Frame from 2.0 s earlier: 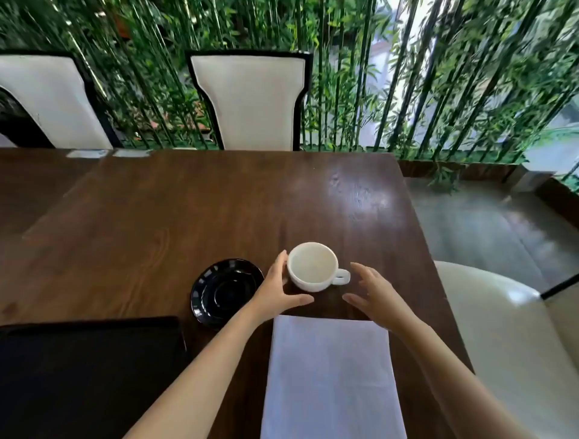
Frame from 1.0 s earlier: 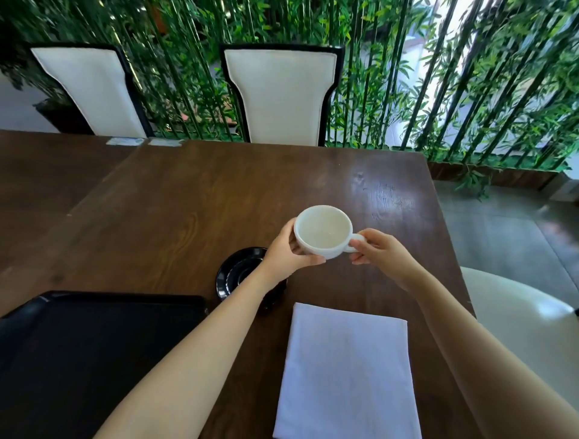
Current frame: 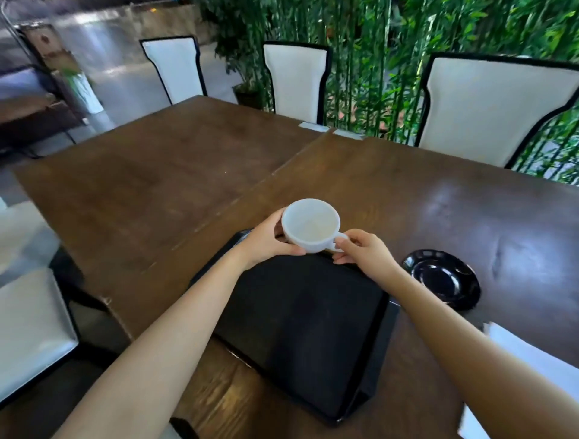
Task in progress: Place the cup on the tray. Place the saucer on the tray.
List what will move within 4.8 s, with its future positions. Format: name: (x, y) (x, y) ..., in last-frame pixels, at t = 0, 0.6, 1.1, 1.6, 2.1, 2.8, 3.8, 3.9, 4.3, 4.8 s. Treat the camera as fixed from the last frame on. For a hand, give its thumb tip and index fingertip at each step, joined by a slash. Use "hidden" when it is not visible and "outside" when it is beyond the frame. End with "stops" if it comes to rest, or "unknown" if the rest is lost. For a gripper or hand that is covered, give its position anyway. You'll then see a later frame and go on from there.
white cup: (311, 225) (274, 242) (272, 246) stops
black saucer: (441, 281) (441, 281) (441, 281) (441, 281) (441, 281) (441, 281) (437, 279) (437, 279) (435, 271) (357, 278)
left hand: (306, 252)/(301, 209) (272, 263)/(270, 229) (268, 267)/(266, 233) (265, 268)/(264, 236) (255, 270)/(249, 237) (331, 230)/(329, 221) (408, 270)/(407, 249) (407, 270)/(408, 252) (400, 269)/(401, 242) (323, 279)/(324, 251)
right hand: (337, 239)/(335, 247) (295, 251)/(294, 255) (292, 256)/(291, 260) (287, 257)/(287, 259) (284, 259)/(290, 259) (375, 278)/(379, 266) (474, 296)/(475, 281) (478, 299)/(472, 280) (479, 292)/(467, 270) (396, 293)/(387, 273)

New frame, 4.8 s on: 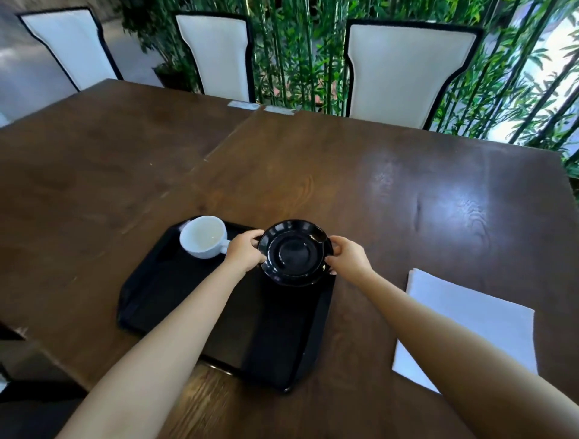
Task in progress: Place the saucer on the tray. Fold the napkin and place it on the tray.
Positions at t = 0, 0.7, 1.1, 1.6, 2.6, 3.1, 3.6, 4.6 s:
black saucer: (295, 253) (276, 273) (276, 276) (281, 276) stops
white cloth napkin: (470, 326) (470, 326) (470, 326) (470, 326) (479, 346) (499, 343) (475, 319) (458, 310)
left hand: (262, 260)/(262, 232) (246, 281)/(246, 256) (250, 281)/(247, 260) (279, 263)/(284, 250) (411, 355)/(420, 351) (443, 317)/(422, 325) (423, 272)/(420, 279) (403, 276)/(403, 278)
right hand: (333, 260)/(323, 242) (313, 276)/(312, 268) (314, 276)/(314, 270) (353, 277)/(354, 259) (496, 401)/(490, 379) (547, 383)/(546, 387) (534, 316)/(527, 319) (506, 301)/(506, 307)

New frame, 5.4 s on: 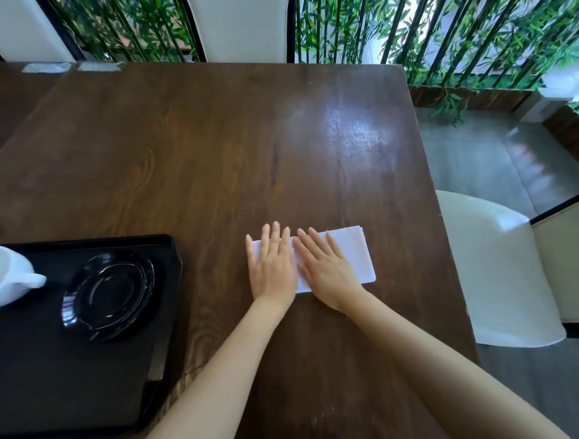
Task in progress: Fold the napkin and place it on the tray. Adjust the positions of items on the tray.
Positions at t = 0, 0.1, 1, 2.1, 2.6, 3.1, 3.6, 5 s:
white cloth napkin: (312, 260) (311, 262) (315, 264) (343, 172) (257, 159) (89, 142) outside (38, 383)
left hand: (288, 250)/(284, 226) (283, 254)/(275, 230) (252, 255)/(226, 240) (258, 149)/(269, 131) (109, 135)/(108, 127) outside outside outside
right hand: (302, 259)/(297, 235) (301, 263)/(298, 236) (364, 255)/(369, 226) (417, 178)/(402, 174) (383, 115)/(367, 109) (185, 92)/(178, 90) (39, 247)/(28, 253) (109, 333)/(120, 347)

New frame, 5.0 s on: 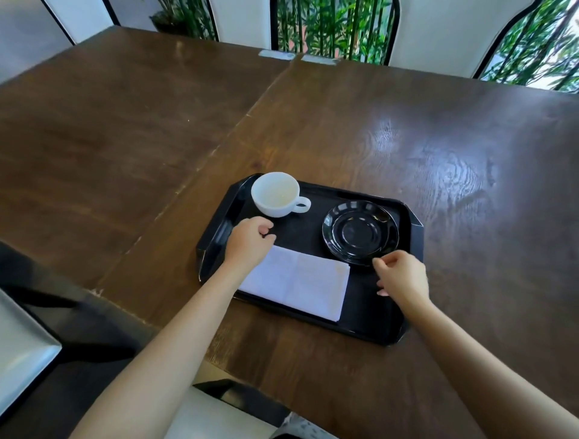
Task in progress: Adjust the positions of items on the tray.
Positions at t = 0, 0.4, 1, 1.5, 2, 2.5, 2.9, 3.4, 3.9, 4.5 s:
black saucer: (360, 233) (362, 232) (360, 222) (356, 212) (356, 212) (356, 212) (356, 212) (356, 212) (359, 221) (356, 225)
left hand: (270, 234)/(270, 223) (328, 216)/(326, 209) (321, 224)/(322, 216) (248, 190)/(242, 181) (255, 194)/(257, 187) (252, 203)/(248, 194) (262, 263)/(259, 235) (272, 253)/(268, 228) (326, 235)/(319, 221) (279, 208)/(256, 181)
right hand: (379, 259)/(380, 274) (395, 232)/(404, 234) (405, 232)/(400, 228) (349, 202)/(350, 194) (309, 205)/(311, 202) (320, 219)/(322, 207) (324, 322)/(325, 288) (335, 299)/(336, 274) (382, 241)/(393, 223) (356, 208)/(359, 194)

